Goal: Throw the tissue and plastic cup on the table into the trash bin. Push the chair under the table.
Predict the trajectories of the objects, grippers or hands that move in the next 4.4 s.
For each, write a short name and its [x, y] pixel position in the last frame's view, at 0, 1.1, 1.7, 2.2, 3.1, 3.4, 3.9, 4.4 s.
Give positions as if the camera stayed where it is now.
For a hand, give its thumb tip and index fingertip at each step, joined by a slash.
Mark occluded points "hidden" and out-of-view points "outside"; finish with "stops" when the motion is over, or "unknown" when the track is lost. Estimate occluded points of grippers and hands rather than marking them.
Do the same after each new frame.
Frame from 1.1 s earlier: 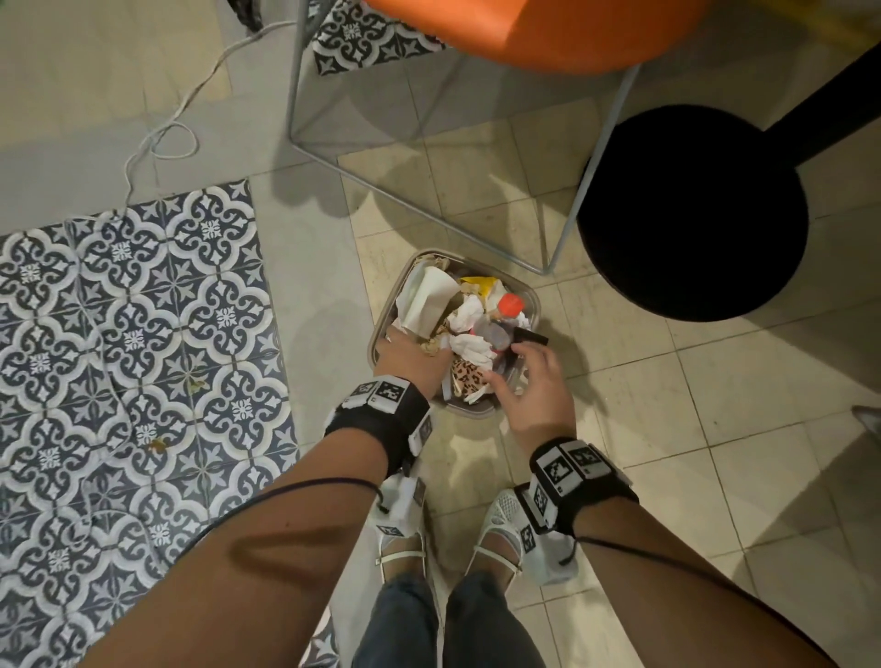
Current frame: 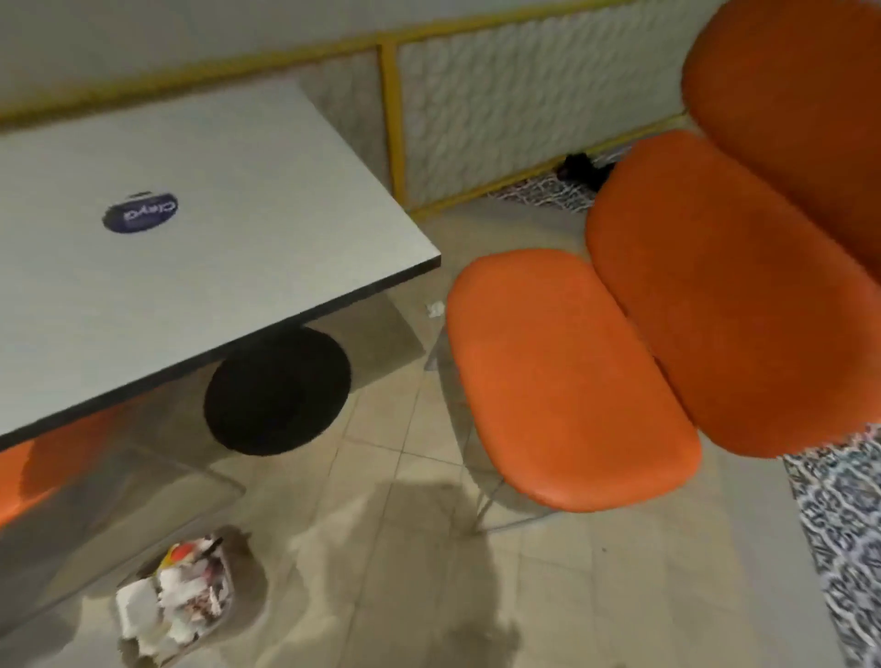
orange padded chair: [668, 296] [668, 296] [668, 296] [668, 296] [683, 282] [720, 285] [700, 279] [701, 285]

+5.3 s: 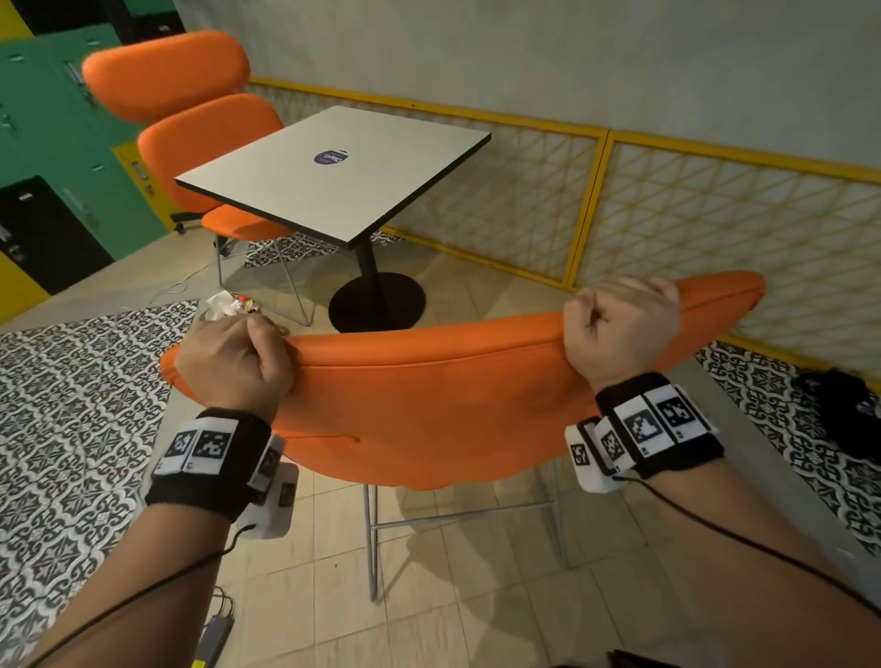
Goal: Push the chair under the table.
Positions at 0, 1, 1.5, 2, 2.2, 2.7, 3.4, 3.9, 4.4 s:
orange padded chair: [454, 410] [497, 344] [525, 286] [517, 241] [522, 219] [518, 208] [480, 199] [450, 196] [452, 199]
left hand: [250, 312]/[274, 347] [390, 236]/[399, 270] [500, 165]/[500, 198] [507, 121]/[502, 145] [567, 107]/[543, 125] [575, 89]/[532, 98] [531, 77]/[495, 100] [490, 75]/[458, 100] [490, 83]/[461, 105]
right hand: [590, 287]/[585, 324] [643, 192]/[638, 225] [591, 148]/[592, 170] [575, 129]/[573, 124] [586, 109]/[577, 108] [591, 88]/[570, 93] [538, 101]/[520, 82] [498, 96]/[483, 80] [501, 97]/[487, 79]

